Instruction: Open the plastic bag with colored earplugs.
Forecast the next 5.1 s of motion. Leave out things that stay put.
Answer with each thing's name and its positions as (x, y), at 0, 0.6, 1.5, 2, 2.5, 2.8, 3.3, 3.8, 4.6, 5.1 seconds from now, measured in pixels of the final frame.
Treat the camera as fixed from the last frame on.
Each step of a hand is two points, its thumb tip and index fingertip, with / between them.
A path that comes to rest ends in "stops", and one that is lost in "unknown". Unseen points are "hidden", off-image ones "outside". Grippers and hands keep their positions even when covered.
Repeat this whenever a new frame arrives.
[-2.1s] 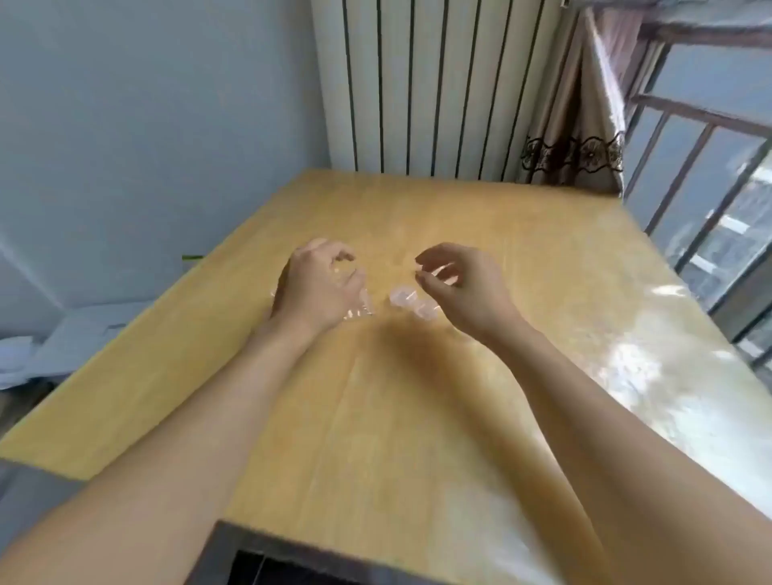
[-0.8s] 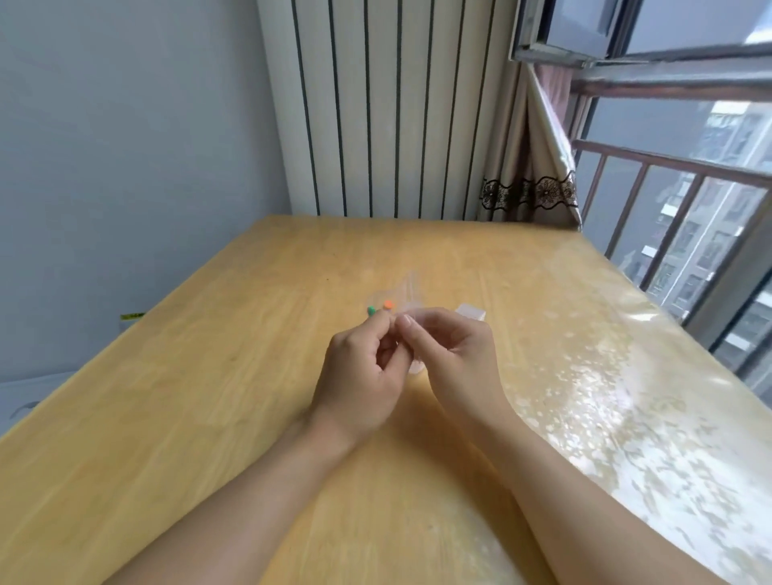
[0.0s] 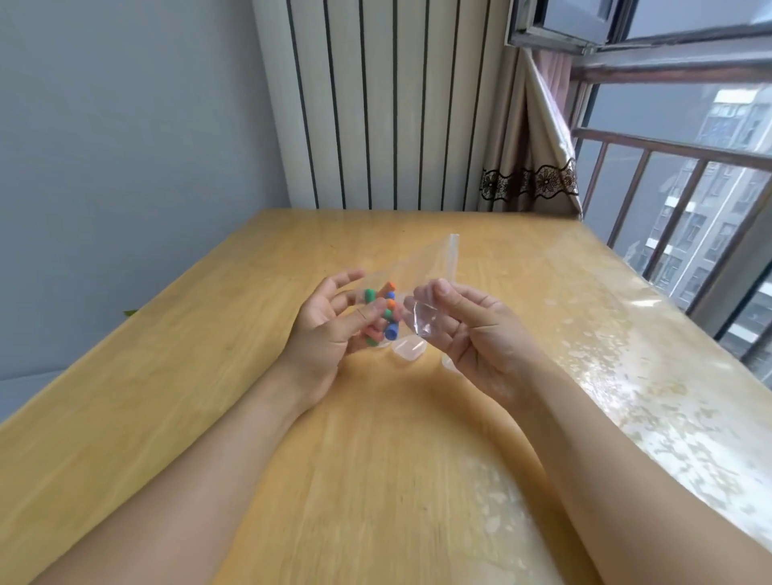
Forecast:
clear plastic bag of colored earplugs: (401, 302) (397, 323) (373, 328) (377, 328) (375, 324) (382, 333) (383, 334) (359, 329) (351, 343) (351, 342)
left hand: (388, 303)/(368, 277) (407, 316)/(397, 319) (392, 325)/(399, 340) (389, 327)/(397, 334) (392, 334)/(407, 340) (371, 324)/(377, 337) (368, 322)/(368, 324) (371, 308)/(359, 305) (313, 304)/(318, 308) (318, 292)/(319, 295)
right hand: (433, 287)/(423, 294) (394, 328)/(400, 339) (395, 340)/(393, 349) (404, 331)/(399, 345) (404, 330)/(405, 344) (417, 341)/(415, 349) (406, 326)/(408, 310) (392, 357)/(384, 332) (397, 363)/(399, 344) (398, 364)/(398, 344)

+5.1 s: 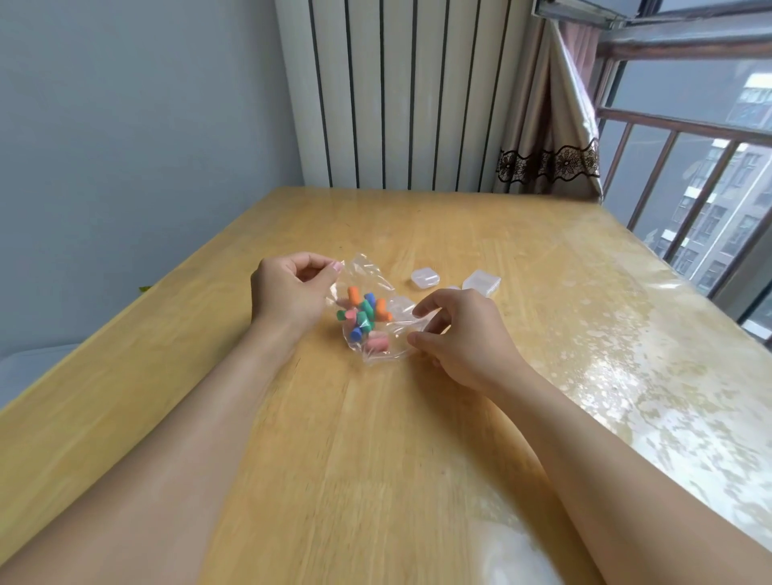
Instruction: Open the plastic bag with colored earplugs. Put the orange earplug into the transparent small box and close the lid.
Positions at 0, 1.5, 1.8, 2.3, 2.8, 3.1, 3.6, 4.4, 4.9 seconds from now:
clear plastic bag of colored earplugs: (370, 314) (332, 307) (310, 294) stops
small transparent box: hidden hidden (474, 339) (472, 331) (424, 287) (415, 273) (426, 295) (420, 310) (417, 309)
left hand: (337, 265)/(338, 268) (305, 271)/(290, 261) (334, 252)/(323, 228) (428, 331)/(428, 312) (442, 307)/(424, 265) (423, 275)/(416, 280) (431, 298)/(440, 299) (432, 312)/(427, 338) (402, 299)/(410, 321)
right hand: (415, 338)/(416, 319) (436, 323)/(434, 287) (462, 326)/(447, 292) (466, 337)/(458, 309) (431, 282)/(413, 271) (435, 269)/(418, 265) (428, 295)/(418, 277) (436, 316)/(430, 323) (435, 324)/(421, 315)

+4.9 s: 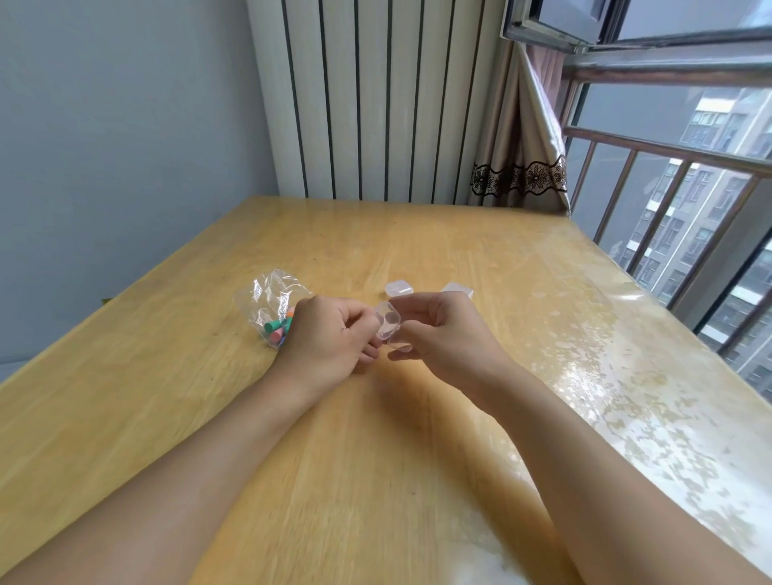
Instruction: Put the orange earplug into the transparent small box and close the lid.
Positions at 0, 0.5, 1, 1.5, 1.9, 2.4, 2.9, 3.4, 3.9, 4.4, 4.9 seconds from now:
clear plastic bag of colored earplugs: (276, 309) (276, 309) (295, 319) (323, 322) (330, 322) (331, 318) (331, 319) (335, 318) (324, 313) stops
small transparent box: (388, 323) (410, 355) hidden hidden hidden hidden hidden hidden (417, 371) (424, 379) (430, 382)
orange earplug: hidden hidden hidden hidden (365, 345) (364, 343) (356, 344) (358, 342) (416, 340) (422, 363) (420, 377)
orange earplug: hidden hidden hidden hidden hidden hidden hidden (378, 345) (438, 338) (438, 349) (431, 359)
left hand: (373, 313)/(382, 336) (397, 353)/(397, 344) (288, 289)/(283, 290) (313, 322)/(334, 321) (349, 357)/(342, 319) (352, 347)/(343, 327) (353, 337)/(344, 332) (351, 341)/(351, 333) (378, 335)/(376, 299) (423, 393)/(408, 379) (430, 400)/(425, 381)
right hand: (407, 338)/(393, 329) (427, 344)/(418, 327) (365, 335)/(357, 336) (347, 344)/(344, 339) (349, 351)/(349, 337) (358, 348)/(352, 334) (359, 349)/(363, 345) (361, 341)/(365, 347) (427, 346)/(421, 342) (433, 359)/(415, 352) (424, 373)/(404, 367)

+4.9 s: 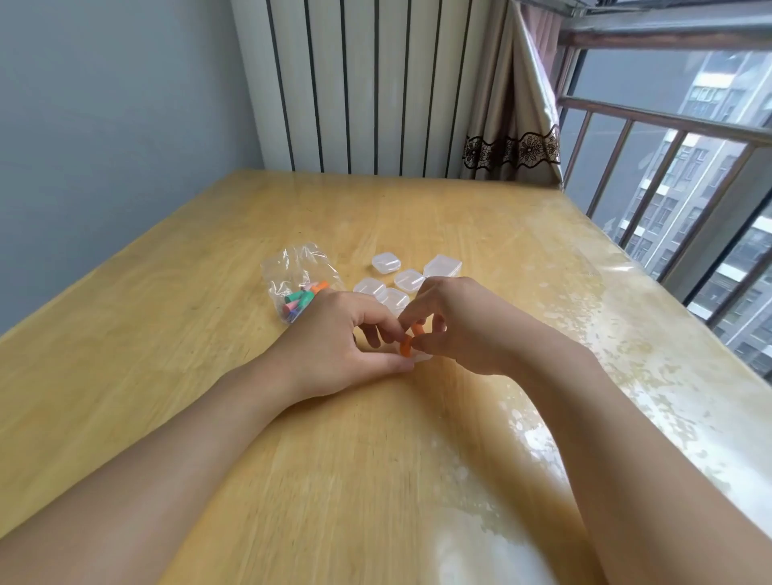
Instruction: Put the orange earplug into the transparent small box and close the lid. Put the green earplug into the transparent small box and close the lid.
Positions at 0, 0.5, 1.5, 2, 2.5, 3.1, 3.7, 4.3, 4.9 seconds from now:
small transparent box: (415, 351) (416, 348) (412, 340) (410, 336) (407, 298) (470, 292) (525, 286) stops
small transparent box: (433, 293) (433, 293) (433, 293) (433, 293) (433, 293) (433, 293) (436, 296) (387, 274) (400, 278)
orange earplug: (405, 346) (406, 342) (406, 342) (404, 339) hidden hidden (521, 286) stops
orange earplug: (417, 329) (440, 320) (418, 339) (416, 339) hidden hidden (527, 282) stops
left hand: (415, 369)/(410, 350) (417, 364)/(410, 351) (412, 356)/(412, 333) (418, 354)/(407, 282) (404, 307)/(398, 296) (391, 312)/(386, 297) (346, 279)/(360, 263) (404, 297)/(383, 258) (406, 299)/(399, 274)
right hand: (410, 343)/(390, 337) (432, 336)/(428, 315) (431, 309)/(434, 289) (418, 334)/(404, 323) (400, 307)/(397, 305) (522, 278)/(523, 277) (415, 304)/(431, 283) (392, 258)/(370, 266) (404, 264)/(391, 259)

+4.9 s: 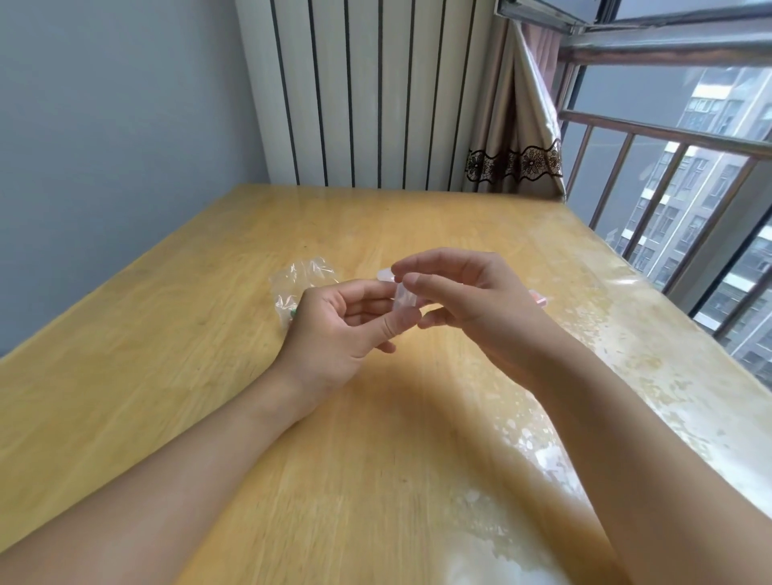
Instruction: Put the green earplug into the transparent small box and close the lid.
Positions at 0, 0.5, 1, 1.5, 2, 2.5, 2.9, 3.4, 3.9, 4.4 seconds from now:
clear plastic bag of colored earplugs: (302, 289) (302, 289) (302, 289) (302, 289) (302, 289) (315, 302) (327, 308) (337, 308) stops
small transparent box: (407, 296) (400, 310) (396, 330) (414, 345) (415, 364) hidden hidden hidden hidden hidden
green earplug: hidden hidden hidden hidden hidden (311, 315) (330, 321) (342, 327) stops
green earplug: hidden hidden hidden hidden hidden (330, 323) (346, 329) (359, 331) (361, 327) (386, 331)
left hand: (413, 316)/(405, 290) (403, 323)/(404, 313) (397, 342)/(411, 341) (391, 347)/(400, 334) (425, 373)/(389, 378) (336, 334)/(329, 298) (340, 339)/(340, 310) (334, 335)/(345, 312) (324, 307)/(340, 307) (333, 310)/(343, 312)
right hand: (411, 281)/(398, 276) (402, 311)/(399, 296) (402, 336)/(388, 325) (431, 347)/(424, 335) (406, 337)/(413, 326) (362, 338)/(351, 325) (342, 331)/(343, 316) (336, 339)/(355, 339) (354, 335)/(350, 322) (355, 328)/(348, 335)

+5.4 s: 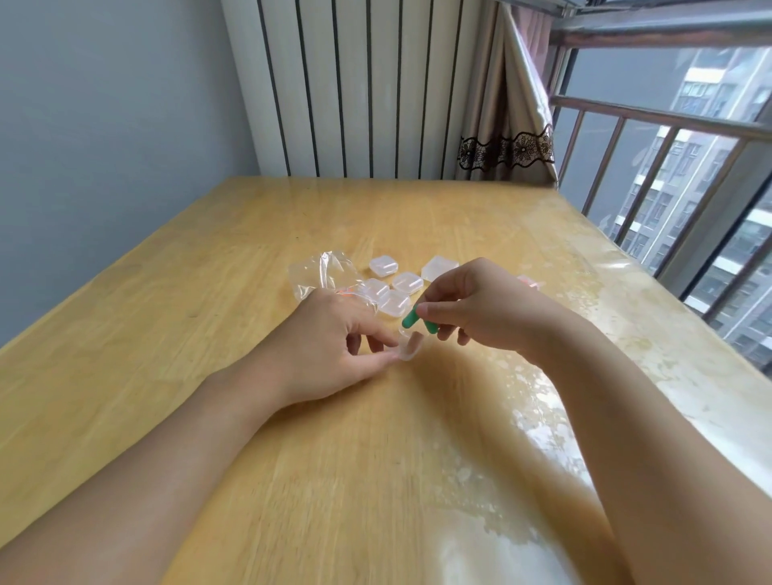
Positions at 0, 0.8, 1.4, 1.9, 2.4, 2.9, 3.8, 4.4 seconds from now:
small transparent box: (407, 347) (400, 334) (378, 338) (403, 353) (404, 352) (406, 352) (402, 337) (399, 319)
green earplug: (410, 318) (394, 316) (395, 319) (395, 331) (394, 345) (398, 348) (398, 339) (396, 321)
green earplug: (432, 326) (413, 332) (415, 331) (419, 339) (416, 352) (411, 344) (409, 342) (407, 322)
left hand: (400, 352)/(410, 347) (403, 328)/(386, 347) (347, 301)/(327, 321) (413, 358)/(384, 345) (421, 364)/(406, 338) (416, 374)/(396, 348) (408, 358)/(390, 311) (407, 336)/(409, 300)
right hand: (422, 309)/(420, 323) (408, 314)/(408, 327) (408, 313)/(408, 327) (409, 322)/(404, 332) (398, 339)/(399, 335) (408, 331)/(414, 334) (416, 320)/(407, 316) (399, 294)/(408, 318)

